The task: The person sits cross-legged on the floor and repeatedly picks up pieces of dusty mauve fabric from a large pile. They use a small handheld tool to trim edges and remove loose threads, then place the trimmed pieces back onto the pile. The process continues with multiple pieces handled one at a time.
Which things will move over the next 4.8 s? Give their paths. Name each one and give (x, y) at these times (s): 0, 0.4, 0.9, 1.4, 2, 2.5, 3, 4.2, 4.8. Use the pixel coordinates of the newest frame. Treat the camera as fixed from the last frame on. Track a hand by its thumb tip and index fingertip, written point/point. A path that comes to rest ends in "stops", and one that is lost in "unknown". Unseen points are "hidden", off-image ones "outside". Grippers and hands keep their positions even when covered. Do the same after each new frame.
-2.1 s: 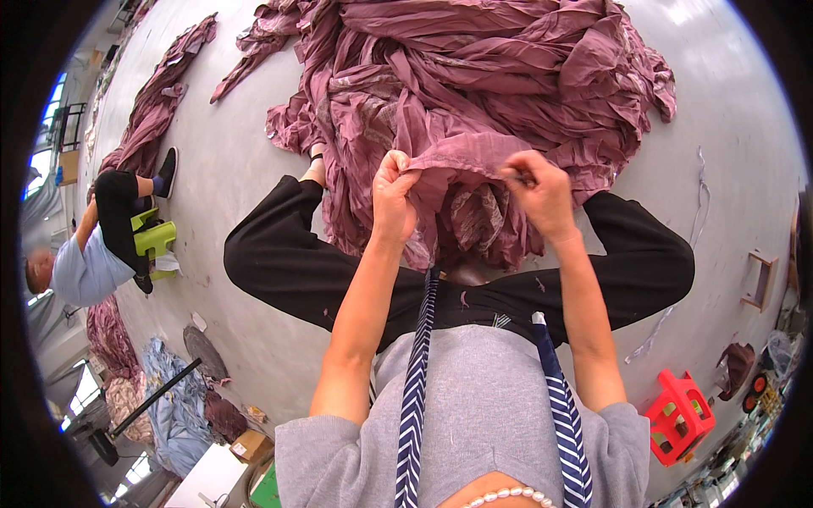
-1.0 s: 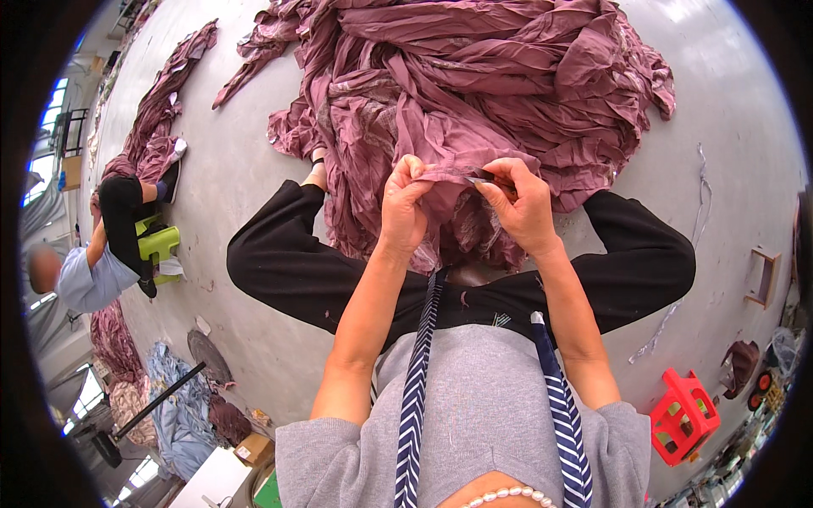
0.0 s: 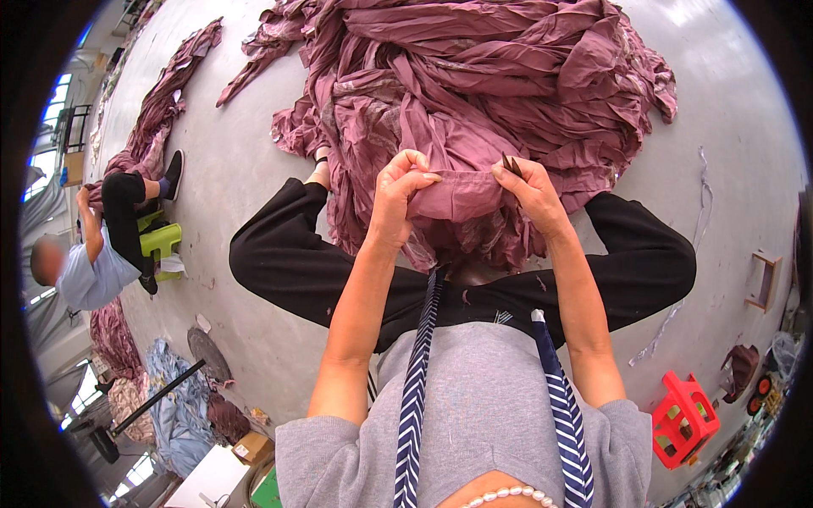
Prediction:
small thread snips: (513, 169) (517, 165) (491, 190) (483, 190) (476, 193) (499, 187) hidden hidden hidden
mauve patterned fabric piece: (457, 188) (466, 189) (462, 191) (458, 193) (455, 198) (462, 190) (461, 176) (467, 180) (481, 192)
left hand: (430, 176)/(422, 168) (447, 180)/(459, 178) (441, 178)/(456, 178) (449, 183)/(463, 181) (446, 180)/(463, 186) (438, 168)/(454, 180) (427, 215)/(392, 167) (435, 189)/(417, 162) (438, 144)/(457, 140)
right hand: (495, 170)/(500, 185) (498, 163)/(500, 175) (485, 199)/(498, 182) (476, 200)/(491, 181) (470, 189)/(476, 174) (485, 201)/(486, 151) (518, 162)/(509, 156) (536, 162)/(518, 142) (519, 231)/(529, 190)

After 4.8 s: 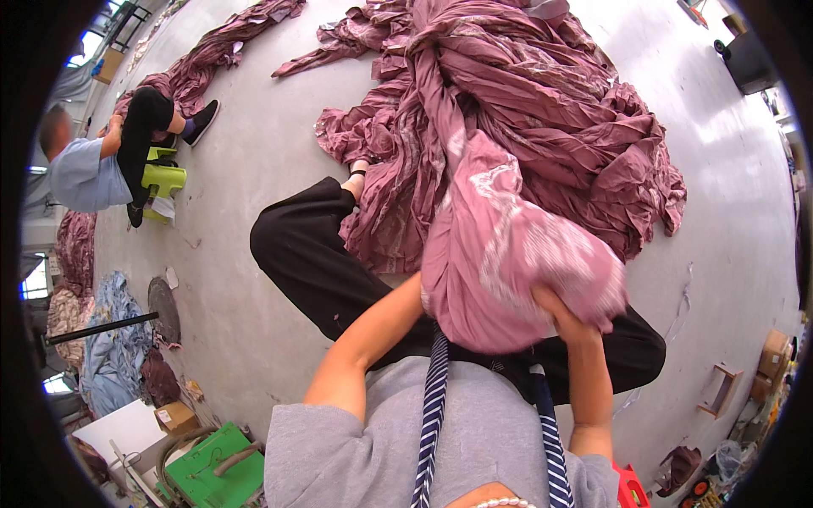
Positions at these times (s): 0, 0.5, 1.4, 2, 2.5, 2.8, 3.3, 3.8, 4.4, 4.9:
small thread snips: hidden hidden hidden (585, 163) (513, 260) (485, 253) (505, 264) (528, 276) (533, 304) (531, 249)
mauve patterned fabric piece: (508, 254) (700, 184) hidden hidden hidden hidden hidden hidden hidden hidden
mauve patterned fabric piece with white tag: hidden (485, 226) (515, 227) (517, 199) (489, 218) (487, 218) (478, 212) (493, 214) (501, 230) (501, 239)
left hand: (485, 200)/(497, 202) (678, 293)/(687, 264) (422, 235)/(403, 209) (483, 260)/(475, 221) (448, 234)/(453, 226) (447, 222)/(454, 216) (431, 206)/(436, 204) (434, 207)/(426, 196) (484, 243)/(498, 242) (480, 250)/(493, 254)
right hand: (536, 296)/(550, 265) (746, 265)/(742, 261) (579, 284)/(577, 274) (573, 159)/(570, 155) (506, 259)/(511, 252) (488, 261)/(496, 251) (482, 268)/(482, 260) (518, 269)/(514, 268) (518, 293)/(520, 286) (515, 246)/(516, 231)

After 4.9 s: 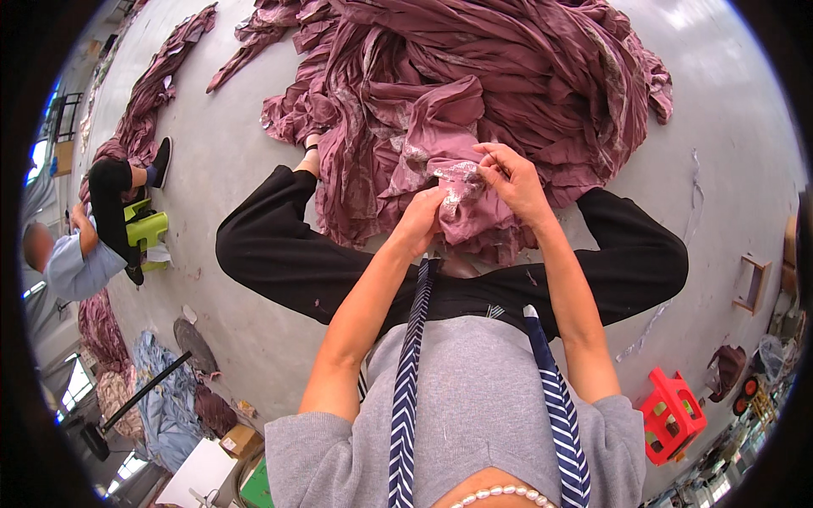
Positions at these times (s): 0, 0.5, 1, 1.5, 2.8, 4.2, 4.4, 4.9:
small thread snips: (500, 170) (487, 193) (611, 207) (645, 209) (607, 86) (486, 182) (480, 187) (478, 186)
mauve patterned fabric piece with white tag: (451, 171) (444, 166) (487, 171) (496, 171) (479, 121) (444, 116) stops
left hand: (446, 187)/(463, 187) (469, 217)/(474, 210) (450, 199)/(442, 161) (402, 167)/(408, 167) (427, 38)/(445, 27) (412, 150)/(414, 159) (415, 153)/(422, 158) (428, 160)/(433, 161)
right hand: (481, 172)/(478, 155) (469, 197)/(470, 193) (600, 209)/(594, 213) (640, 200)/(632, 194) (580, 78)/(575, 78) (474, 174)/(476, 169) (469, 187)/(478, 174) (468, 193)/(480, 175)

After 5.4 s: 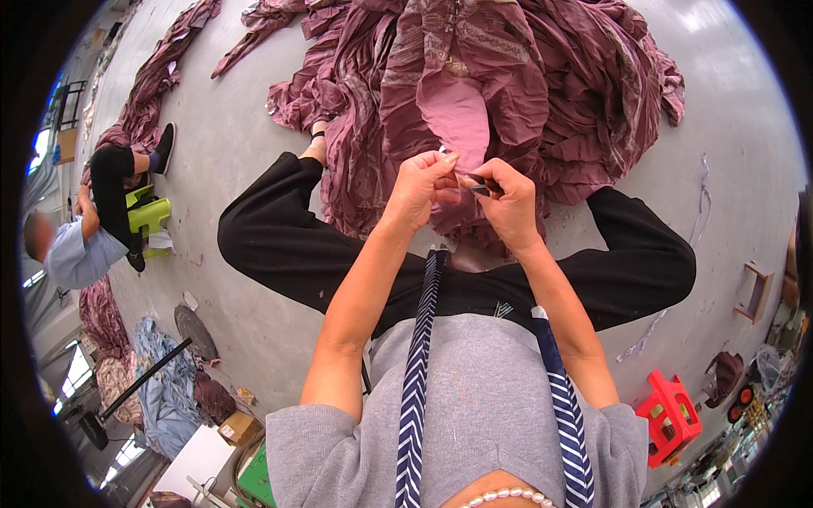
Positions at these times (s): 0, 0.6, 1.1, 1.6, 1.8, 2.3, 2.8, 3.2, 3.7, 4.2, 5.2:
small thread snips: (481, 185) (521, 179) (492, 185) (494, 183) (515, 168) (514, 154) (517, 163) (506, 171) (499, 167) (504, 158) (488, 167)
left hand: (452, 152)/(450, 166) (448, 148)/(447, 163) (458, 152)/(455, 167) (459, 153)/(457, 167) (459, 152)/(456, 166) (487, 198)/(473, 177) (457, 178)/(448, 176) (456, 170)/(437, 177) (460, 177)/(441, 180) (449, 172)/(431, 179) (456, 174)/(437, 179)
right hand: (468, 183)/(475, 174) (512, 176)/(516, 170) (484, 193)/(501, 179) (490, 186)/(506, 175) (498, 180)/(517, 159) (500, 157)/(501, 160) (498, 159)/(496, 159) (488, 163)/(493, 161) (476, 159)/(481, 160) (494, 164)/(507, 154) (479, 175)/(497, 159)

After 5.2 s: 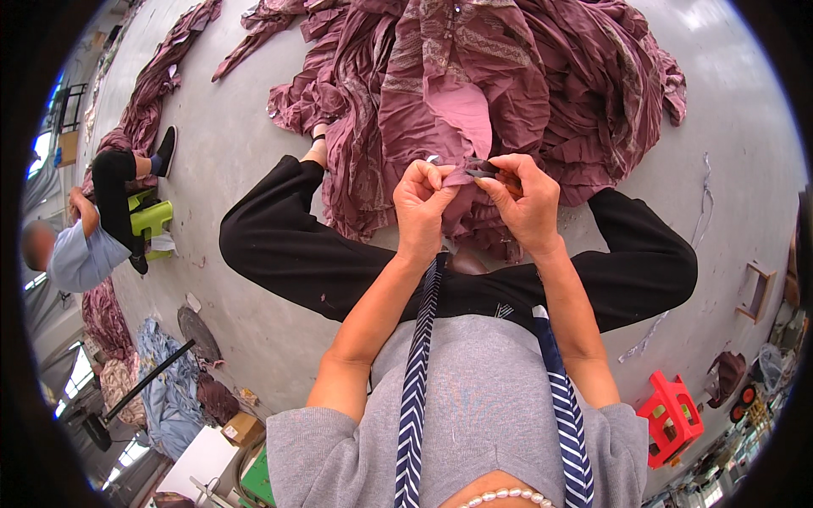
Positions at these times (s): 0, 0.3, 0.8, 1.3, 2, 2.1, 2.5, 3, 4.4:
small thread snips: (488, 171) (501, 166) (504, 168) (609, 217) hidden hidden hidden hidden (522, 172)
mauve patterned fabric piece with white tag: (461, 114) (462, 114) (461, 114) (460, 111) (467, 105) (439, 139) (438, 141) (596, 28) (544, 52)
mauve fabric piece with silver pattern: hidden hidden hidden hidden hidden hidden hidden (452, 180) (473, 168)
left hand: (456, 179)/(437, 184) (457, 179)/(435, 185) (454, 181)/(434, 185) (437, 175)/(424, 177) (404, 157)/(428, 163) (420, 169)/(437, 166) (428, 219)/(440, 208) (409, 204)/(414, 200) (474, 209)/(448, 160)
right hand: (479, 179)/(497, 164) (491, 174)/(509, 160) (494, 176)/(506, 157) (594, 224)/(590, 240) (461, 222)/(458, 217) (455, 286)/(446, 283) (443, 240)/(441, 215) (727, 46)/(729, 27) (509, 162)/(510, 167)

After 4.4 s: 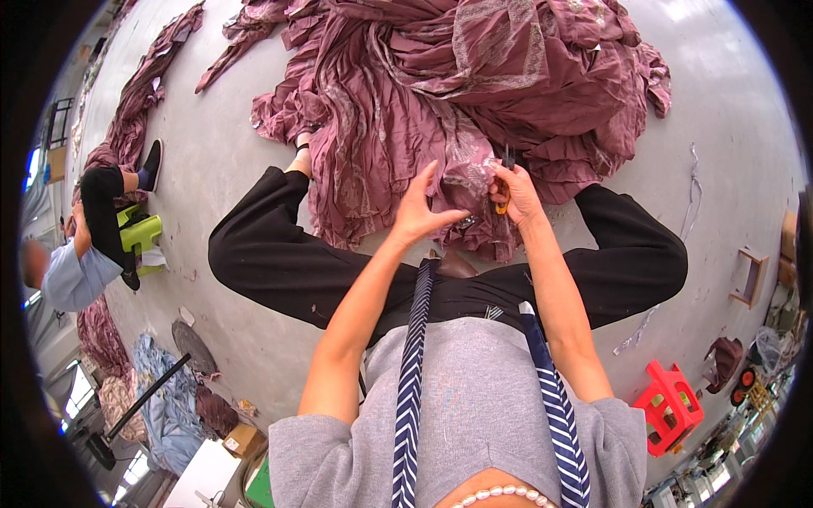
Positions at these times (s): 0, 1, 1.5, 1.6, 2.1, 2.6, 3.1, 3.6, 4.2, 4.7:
small thread snips: (507, 173) (512, 154) (514, 160) (512, 161) (501, 167) (520, 152) hidden hidden (491, 189) (467, 130)
mauve fabric piece with silver pattern: (457, 171) (431, 153) (436, 153) (435, 150) (424, 151) (455, 156) (460, 185) (423, 192) (420, 185) (437, 179)
left hand: (460, 212)/(433, 164) (378, 163)/(387, 162) (411, 187)/(402, 170) (417, 182)/(402, 171) (374, 163)/(369, 160) (430, 166)/(424, 153) (440, 202)/(411, 186) (405, 194)/(392, 187) (374, 168)/(386, 171) (435, 207)/(425, 172)
right hand: (494, 163)/(495, 168) (497, 150)/(495, 158) (496, 154)/(496, 164) (490, 158)/(491, 167) (477, 165)/(483, 174) (502, 148)/(508, 159) (489, 200)/(507, 183) (428, 219)/(442, 212) (474, 200)/(479, 194) (440, 128)/(434, 129)

